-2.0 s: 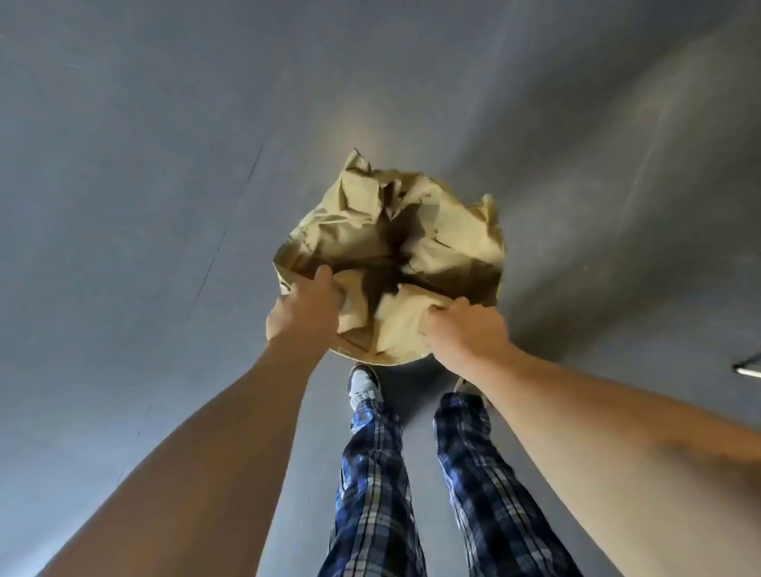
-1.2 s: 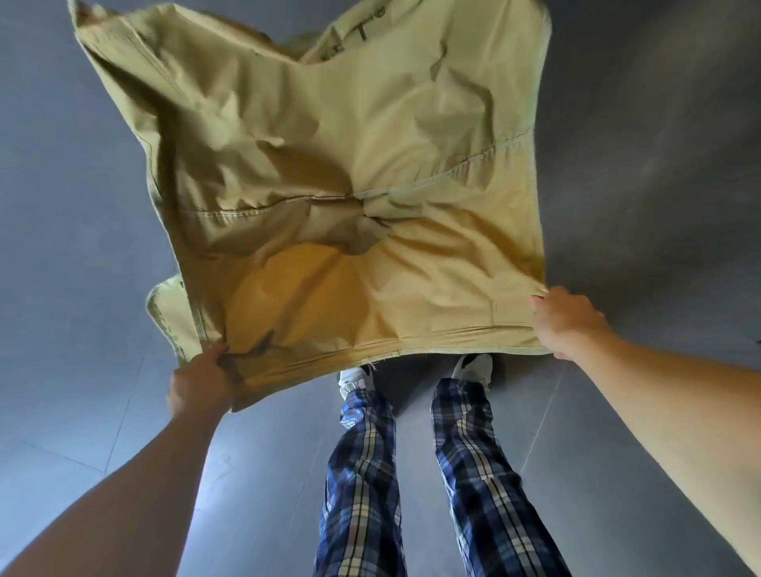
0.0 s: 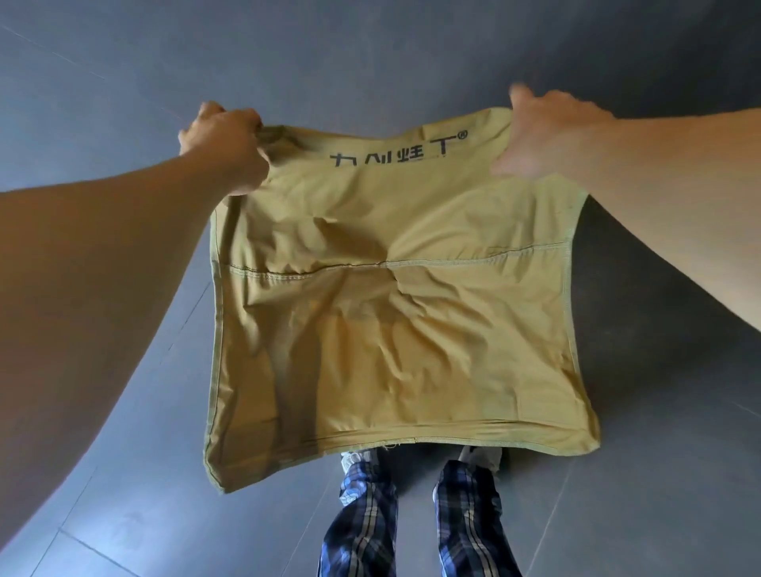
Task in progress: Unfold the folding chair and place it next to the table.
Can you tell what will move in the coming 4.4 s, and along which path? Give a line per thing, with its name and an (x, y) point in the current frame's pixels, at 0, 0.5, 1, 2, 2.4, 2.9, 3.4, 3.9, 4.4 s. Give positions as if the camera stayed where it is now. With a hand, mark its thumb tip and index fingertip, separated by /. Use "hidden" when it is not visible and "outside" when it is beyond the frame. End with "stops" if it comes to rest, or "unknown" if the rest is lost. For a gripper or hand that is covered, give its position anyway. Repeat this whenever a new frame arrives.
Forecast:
tan canvas folding chair: (392, 285) (444, 292) (633, 232) (760, 336) outside (739, 327) stops
left hand: (258, 159)/(253, 126) outside/(598, 18) outside outside outside outside unknown
right hand: (522, 161)/(527, 96) (718, 290)/(702, 296) outside outside outside outside unknown

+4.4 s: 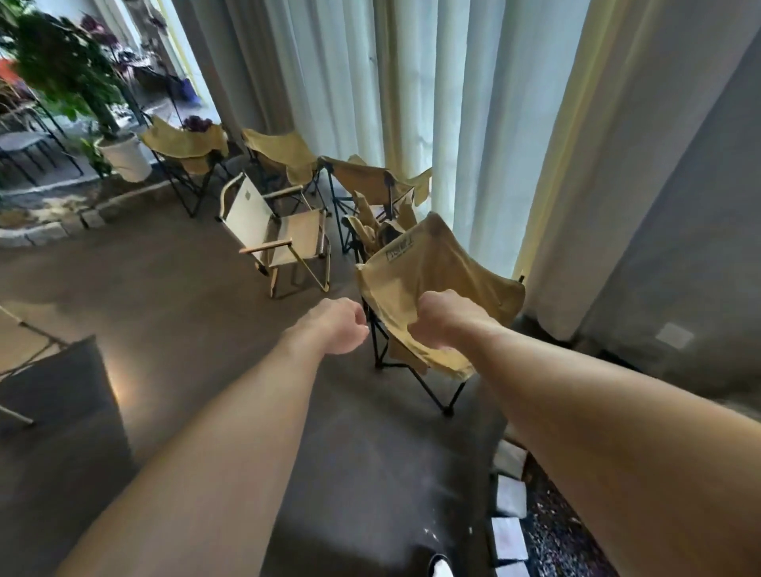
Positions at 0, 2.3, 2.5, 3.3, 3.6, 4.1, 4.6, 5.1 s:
tan canvas folding chair: (434, 285) hidden (358, 351) outside outside outside outside outside
left hand: (367, 326)/(368, 323) (351, 378)/(351, 383) (331, 427)/(328, 433) outside outside outside outside outside

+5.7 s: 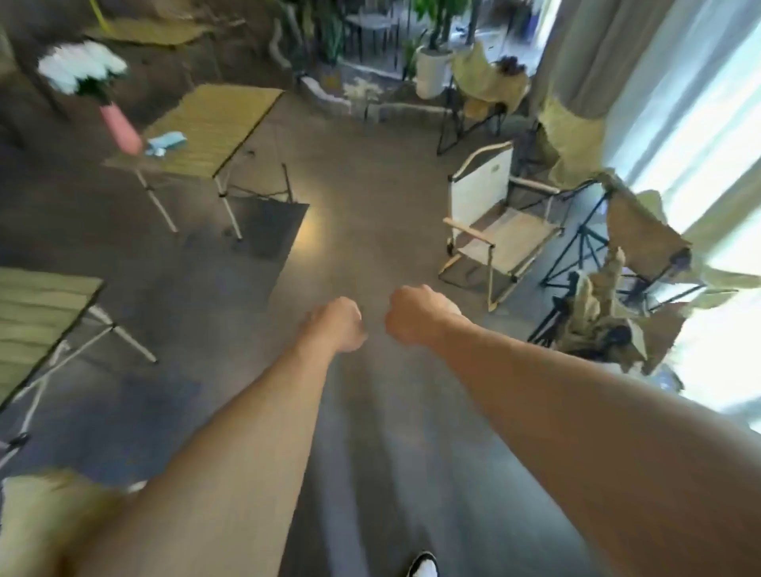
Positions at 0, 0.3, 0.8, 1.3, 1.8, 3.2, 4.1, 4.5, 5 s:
tan canvas folding chair: (612, 321) (612, 321) (612, 321) (614, 334) (597, 315) (441, 285) (227, 296) (207, 308) (190, 301)
left hand: (358, 323)/(358, 328) (573, 281)/(566, 288) (618, 271)/(617, 270) (600, 290)/(605, 279) (562, 257)/(555, 265) (403, 309)/(396, 317) (229, 374)/(222, 381) (226, 385)/(226, 386) (202, 389)/(203, 387)
right hand: (397, 327)/(394, 322) (587, 279)/(587, 282) (668, 297)/(658, 298) (626, 321)/(629, 327) (639, 344)/(628, 347) (528, 296)/(521, 301) (298, 255)/(299, 265) (276, 267)/(278, 274) (262, 262)/(256, 270)

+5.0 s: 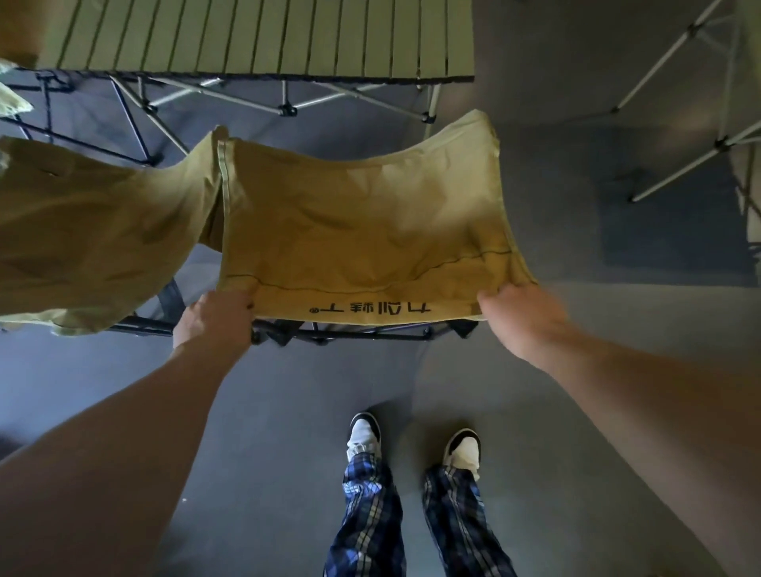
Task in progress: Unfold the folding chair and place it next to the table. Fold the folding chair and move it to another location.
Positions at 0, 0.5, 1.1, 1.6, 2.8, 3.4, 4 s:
tan canvas folding chair: (363, 238) (351, 233) (447, 190) stops
left hand: (239, 313)/(242, 314) (277, 299)/(288, 293) outside outside outside outside outside
right hand: (511, 313)/(494, 304) (481, 316)/(487, 297) outside outside outside outside outside

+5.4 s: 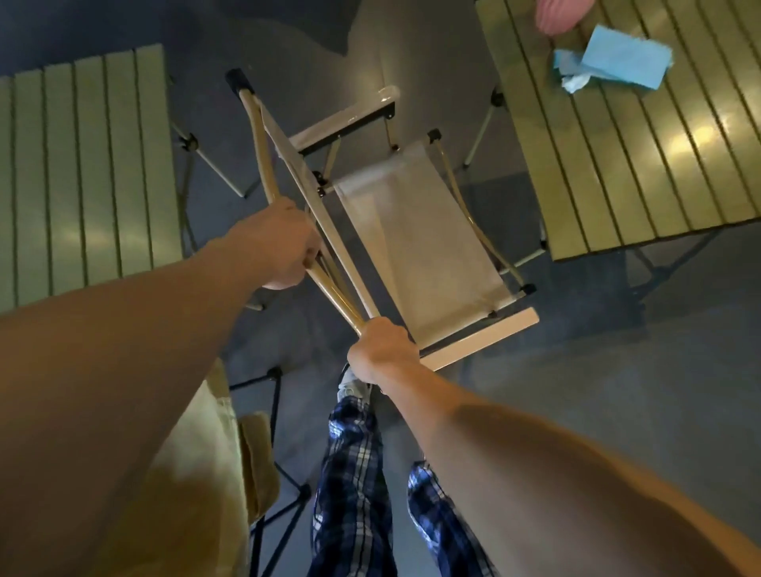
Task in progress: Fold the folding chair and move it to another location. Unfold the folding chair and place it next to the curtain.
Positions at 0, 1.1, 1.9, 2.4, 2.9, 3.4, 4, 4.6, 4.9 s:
beige folding chair with wooden armrests: (386, 238) (343, 190) (329, 199) stops
left hand: (295, 258)/(301, 268) (223, 191)/(205, 154) (276, 167)/(269, 173) outside unknown
right hand: (360, 348)/(365, 339) (228, 250)/(230, 250) (283, 179)/(288, 183) outside unknown

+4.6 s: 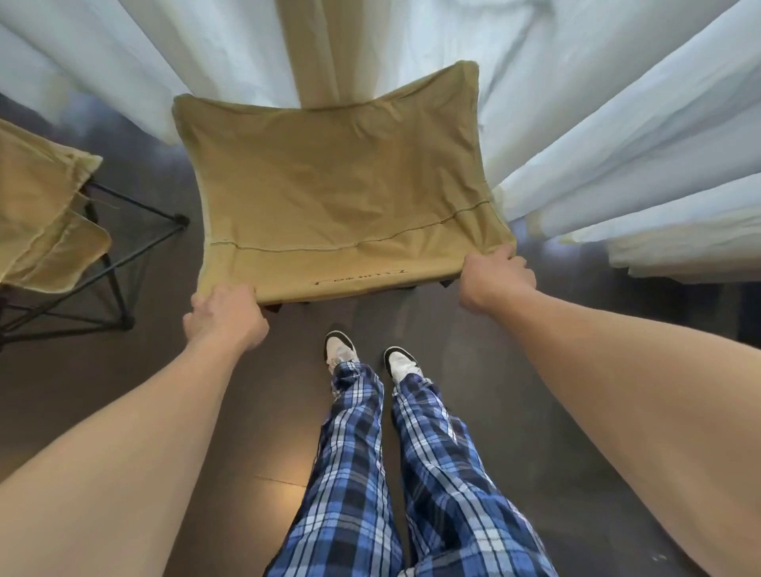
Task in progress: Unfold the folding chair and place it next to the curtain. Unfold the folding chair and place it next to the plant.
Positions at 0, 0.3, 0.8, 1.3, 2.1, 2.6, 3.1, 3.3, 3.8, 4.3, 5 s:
tan canvas folding chair: (345, 196) (343, 198) (216, 292) outside outside outside outside outside outside outside hidden
left hand: (250, 314)/(248, 292) (233, 319)/(240, 306) (93, 512)/(108, 486) outside outside outside outside outside outside outside outside
right hand: (480, 287)/(480, 268) (490, 283)/(481, 270) (358, 289)/(350, 282) outside outside outside outside outside outside outside outside

